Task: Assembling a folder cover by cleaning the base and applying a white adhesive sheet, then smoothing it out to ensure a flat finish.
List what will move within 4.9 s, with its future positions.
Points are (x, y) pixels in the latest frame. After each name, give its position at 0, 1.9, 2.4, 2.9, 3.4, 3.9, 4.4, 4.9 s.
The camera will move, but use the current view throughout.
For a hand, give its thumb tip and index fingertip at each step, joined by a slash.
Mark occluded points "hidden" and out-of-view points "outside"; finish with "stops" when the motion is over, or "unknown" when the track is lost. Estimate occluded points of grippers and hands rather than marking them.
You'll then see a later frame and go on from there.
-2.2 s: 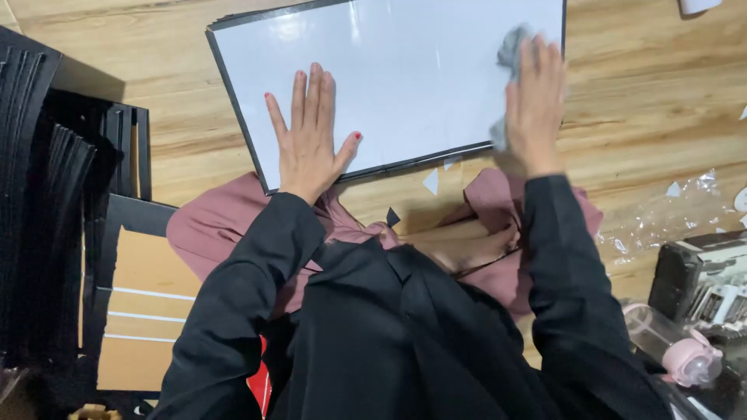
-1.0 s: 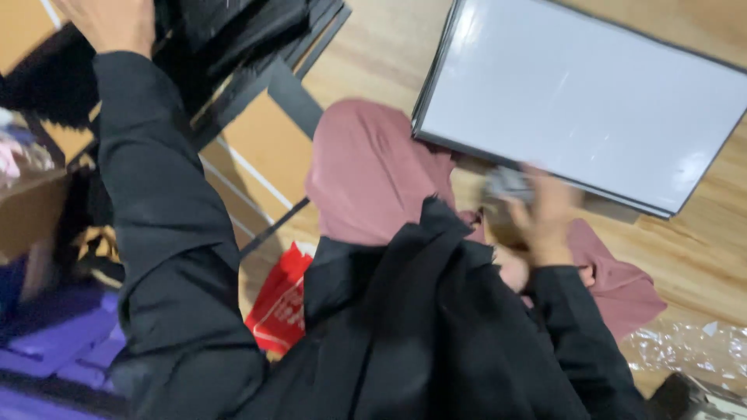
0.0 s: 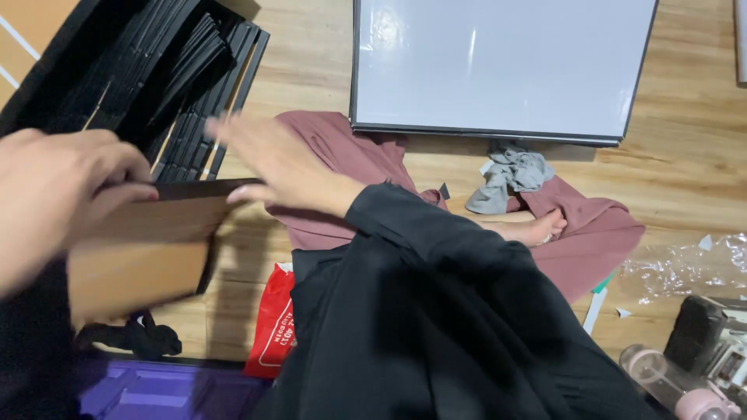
black-edged cardboard folder cover: (146, 245) hidden (489, 58) stops
white adhesive sheet: hidden outside outside (538, 54) (472, 88) (467, 96) (484, 88) (472, 97)

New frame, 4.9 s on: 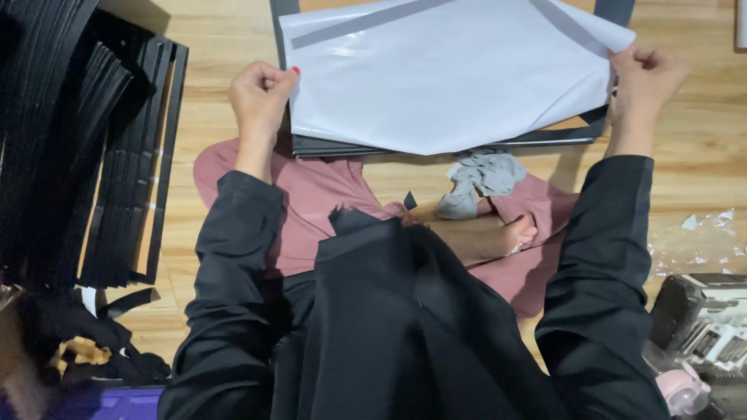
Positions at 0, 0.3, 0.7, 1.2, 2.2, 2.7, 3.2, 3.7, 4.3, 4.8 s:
white adhesive sheet: (449, 72) (448, 74) (450, 73) (448, 65) (455, 60) (453, 62) (452, 61) (450, 60) (453, 43) (452, 60)
left hand: (293, 71)/(283, 86) (299, 67)/(255, 29) outside outside outside outside outside/(272, 2) outside/(254, 11) (402, 48)/(399, 42) (347, 114)/(329, 130)
right hand: (617, 51)/(626, 60) (603, 56)/(646, 32) (636, 1)/(637, 12) outside/(645, 3) outside outside outside outside (537, 23)/(542, 43) (565, 113)/(572, 127)

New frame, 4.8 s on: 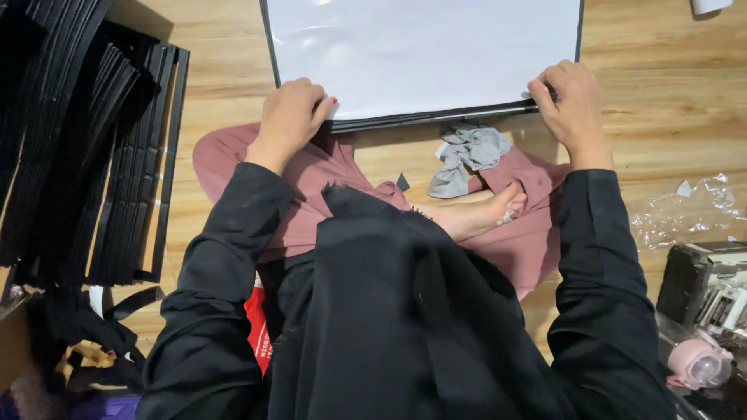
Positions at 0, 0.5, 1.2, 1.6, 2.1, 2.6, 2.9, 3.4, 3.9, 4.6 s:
left hand: (330, 97)/(315, 114) (328, 115)/(311, 118) (420, 49)/(395, 8) (341, 70)/(299, 34) (407, 61)/(380, 5) (337, 34)/outside (332, 12)/outside (424, 58)/outside outside (384, 41)/outside
right hand: (531, 80)/(541, 94) (525, 99)/(539, 110) (450, 39)/(485, 4) (534, 49)/(579, 22) (432, 21)/outside (481, 9)/outside (481, 7)/outside (446, 21)/outside outside (454, 24)/outside

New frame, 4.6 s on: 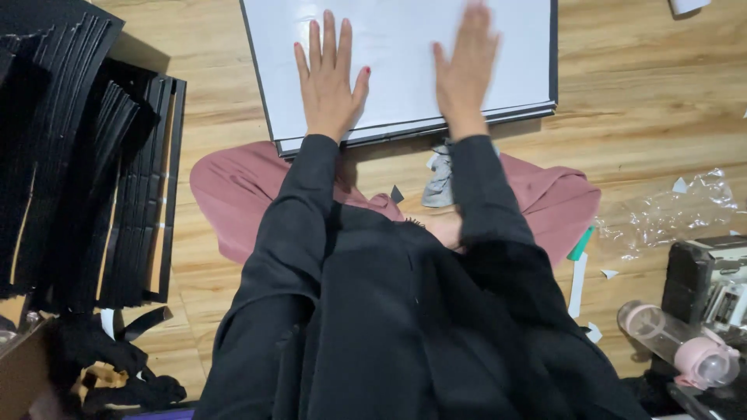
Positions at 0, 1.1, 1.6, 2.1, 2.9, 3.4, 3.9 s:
grey cloth: (439, 177) (433, 137) outside (386, 64) outside (418, 51) (540, 25)
left hand: (364, 63)/(343, 19) (324, 53)/(309, 13) (322, 54)/(294, 13) (301, 61)/(269, 2) (289, 74)/(246, 7) (285, 73)/(242, 4) (279, 71)/(234, 6)
right hand: (433, 41)/(468, 6) (454, 119)/(456, 106) outside (313, 47)/(297, 8) outside (354, 47)/(350, 14) (528, 15)/outside

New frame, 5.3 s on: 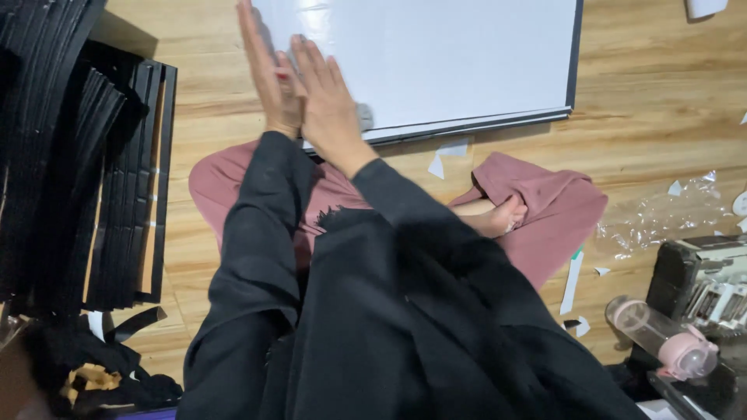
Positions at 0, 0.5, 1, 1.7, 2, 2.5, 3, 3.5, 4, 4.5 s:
grey cloth: (344, 105) (576, 51) (330, 21) (306, 159) (385, 21) outside (417, 68) (392, 61) outside hidden
left hand: (280, 80)/(245, 9) (268, 78)/(250, 6) (166, 70)/(205, 3) (159, 67)/(216, 3) (200, 61)/(221, 0) (304, 38)/outside (359, 42)/outside (356, 43)/outside (359, 46)/outside (370, 45)/outside
right hand: (318, 84)/(296, 49) (567, 60)/(600, 37) (289, 10)/outside (319, 155)/(291, 151) (377, 37)/outside outside (415, 88)/(415, 54) (378, 73)/(388, 36) (373, 1)/outside unknown

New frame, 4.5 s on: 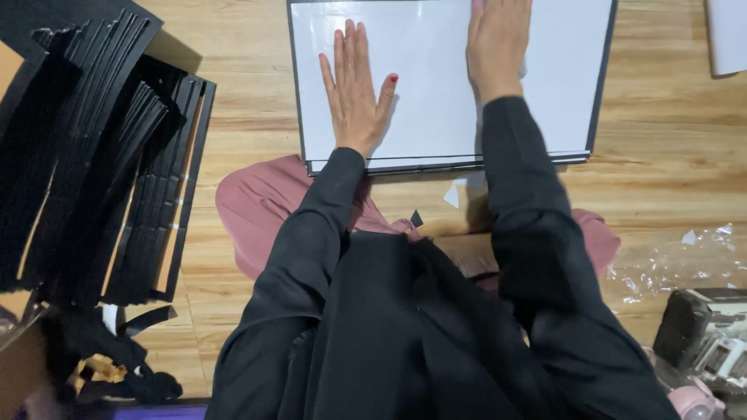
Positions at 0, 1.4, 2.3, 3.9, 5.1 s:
grey cloth: hidden (481, 59) (485, 160) hidden (613, 208)
black-edged cardboard folder cover: (9, 68) hidden hidden hidden outside
left hand: (397, 77)/(359, 26) (396, 74)/(360, 28) (396, 70)/(360, 26) (329, 70)/(293, 38) (78, 184)/(48, 141)

